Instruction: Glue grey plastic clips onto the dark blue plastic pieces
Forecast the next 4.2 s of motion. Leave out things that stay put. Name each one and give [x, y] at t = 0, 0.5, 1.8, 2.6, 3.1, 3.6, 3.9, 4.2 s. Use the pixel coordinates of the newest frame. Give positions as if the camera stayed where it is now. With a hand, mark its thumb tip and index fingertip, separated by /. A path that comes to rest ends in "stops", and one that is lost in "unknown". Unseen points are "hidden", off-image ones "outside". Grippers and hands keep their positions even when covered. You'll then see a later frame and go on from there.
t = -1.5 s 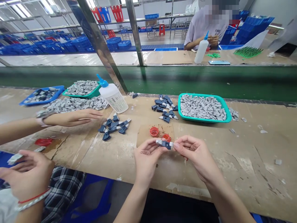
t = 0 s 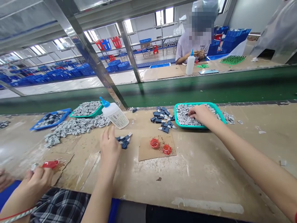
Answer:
dark blue plastic piece: hidden [153, 118] [142, 161] [146, 163] [158, 160] [158, 158] [160, 159] [166, 160]
small grey plastic clip: hidden [191, 123] [187, 147] [168, 148] [168, 148] [167, 153] [165, 160] hidden
left hand: [117, 137]/[117, 124] [154, 120]/[154, 114] [145, 162]/[140, 156] [149, 164]/[143, 161] [161, 162]/[154, 159] [160, 160]/[154, 156] [164, 163]/[158, 157] [171, 167]/[167, 155]
right hand: [192, 115]/[188, 115] [193, 123]/[191, 125] [188, 147]/[189, 150] [167, 148]/[171, 150] [167, 148]/[171, 150] [167, 153]/[170, 156] [164, 161]/[169, 163] [166, 163]/[172, 163]

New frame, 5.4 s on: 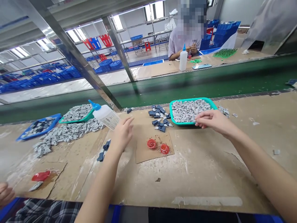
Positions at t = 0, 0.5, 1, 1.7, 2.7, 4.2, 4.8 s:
dark blue plastic piece: hidden [146, 114] [135, 164] [153, 161] [165, 158] [162, 165] [168, 166]
small grey plastic clip: hidden [187, 140] [165, 149] [166, 152] [169, 159] [169, 167] hidden
left hand: [133, 126]/[136, 118] [148, 117]/[150, 111] [139, 166]/[131, 163] [156, 164]/[150, 160] [165, 162]/[162, 156] [165, 167]/[157, 161] [169, 170]/[163, 161]
right hand: [196, 120]/[196, 121] [186, 139]/[187, 139] [164, 149]/[167, 150] [166, 153]/[169, 155] [169, 159]/[169, 156] [170, 169]/[173, 172] [169, 168]/[174, 165]

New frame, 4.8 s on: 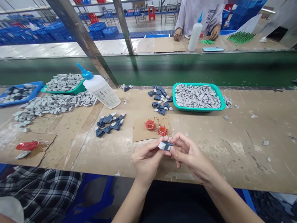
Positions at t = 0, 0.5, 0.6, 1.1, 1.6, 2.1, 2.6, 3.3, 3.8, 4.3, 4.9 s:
dark blue plastic piece: [167, 146] [115, 128] [101, 127] hidden hidden hidden hidden hidden hidden hidden hidden
dark blue plastic piece: hidden hidden hidden hidden [147, 105] [125, 132] [133, 145] [159, 145] [162, 143] [101, 122] hidden
small grey plastic clip: hidden hidden hidden hidden hidden [173, 129] [163, 132] [165, 146] [167, 145] hidden hidden
left hand: [167, 151]/[163, 141] [116, 130]/[117, 123] [102, 127]/[103, 120] [130, 105]/[131, 98] [149, 107]/[149, 105] [121, 128]/[131, 123] [131, 144]/[130, 139] [164, 150]/[154, 141] [168, 149]/[162, 137] [104, 125]/[102, 114] [140, 101]/[140, 100]
right hand: [169, 148]/[173, 147] [192, 98]/[190, 98] [189, 98]/[188, 97] [185, 98]/[183, 97] [189, 104]/[190, 105] [174, 132]/[174, 131] [162, 133]/[165, 134] [165, 150]/[167, 147] [165, 147]/[168, 142] [184, 95]/[186, 97] [190, 101]/[186, 100]

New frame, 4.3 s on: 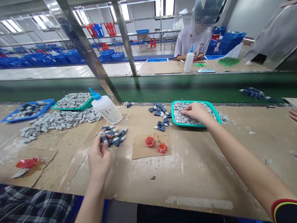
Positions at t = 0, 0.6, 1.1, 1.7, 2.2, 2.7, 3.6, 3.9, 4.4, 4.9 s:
dark blue plastic piece: hidden hidden [156, 114] [136, 149] [159, 156] [162, 162] [99, 129] hidden hidden hidden
small grey plastic clip: hidden hidden [172, 147] [163, 149] [165, 157] [166, 162] hidden hidden hidden hidden
dark blue plastic piece: [161, 128] [161, 128] [161, 128] [161, 128] [161, 128] [161, 128] [161, 128] [161, 128] [160, 123] [119, 125]
left hand: [107, 141]/[107, 130] [142, 118]/[143, 117] [155, 116]/[157, 111] [137, 151]/[135, 146] [161, 160]/[157, 152] [164, 164]/[162, 156] [100, 133]/[99, 122] [120, 121]/[124, 115] [162, 126]/[160, 122] [120, 130]/[118, 123]
right hand: [183, 111]/[185, 113] [188, 117]/[185, 116] [171, 147]/[173, 146] [162, 147]/[166, 149] [166, 159]/[168, 156] [163, 162]/[170, 157] [180, 111]/[180, 110] [185, 112]/[184, 112] [163, 146]/[166, 147] [163, 147]/[167, 148]

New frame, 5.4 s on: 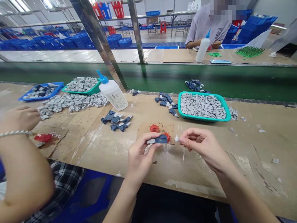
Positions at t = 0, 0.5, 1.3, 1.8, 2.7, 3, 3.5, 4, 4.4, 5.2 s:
dark blue plastic piece: [160, 140] [164, 145] [165, 143] [170, 140] [163, 124] [117, 112] hidden hidden hidden hidden
small grey plastic clip: [177, 139] [170, 144] [170, 143] [174, 140] [167, 129] hidden hidden hidden hidden hidden
bunch of dark blue plastic pieces: [194, 85] [194, 85] [194, 85] [194, 85] [194, 85] [194, 85] [194, 85] [173, 87] [165, 87] hidden
left hand: [158, 144]/[159, 136] [163, 147]/[166, 142] [160, 145]/[166, 134] [162, 146]/[168, 134] [166, 129]/[162, 115] [122, 115]/[120, 106] [119, 98]/[122, 90] unknown
right hand: [178, 141]/[181, 142] [169, 145]/[173, 146] [168, 145]/[169, 143] [175, 143]/[173, 138] [174, 125]/[163, 129] [195, 110]/[192, 109] [188, 103]/[185, 99] [202, 108]/[199, 109] [202, 106]/[201, 107] [211, 114]/[210, 111]

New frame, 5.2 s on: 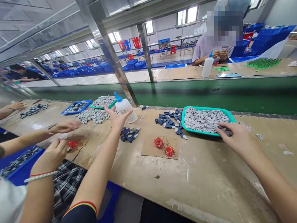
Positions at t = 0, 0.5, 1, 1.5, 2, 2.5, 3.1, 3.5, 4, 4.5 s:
white glue bottle with blue nozzle: [125, 110] [130, 111] [147, 128] [146, 125] [146, 123] [141, 102] [141, 105] stops
dark blue plastic piece: hidden hidden hidden hidden hidden hidden hidden [155, 120] [140, 138] [142, 148]
small grey plastic clip: hidden hidden hidden hidden hidden hidden hidden [191, 138] [174, 148] [170, 149]
left hand: [132, 109]/[113, 102] [134, 117]/[130, 104] [144, 130]/[158, 126] [144, 128]/[158, 125] [144, 126]/[159, 124] [147, 112]/[142, 99] [151, 114]/[146, 103] [156, 121]/[158, 115] [139, 139]/[140, 132] [140, 149]/[142, 145]
right hand: [218, 128]/[217, 125] [215, 127]/[220, 127] [219, 126]/[220, 129] [221, 128]/[221, 125] [216, 124]/[226, 131] [216, 124]/[218, 129] [214, 126]/[212, 125] [193, 139]/[192, 140] [174, 148]/[176, 149] [169, 149]/[173, 151]

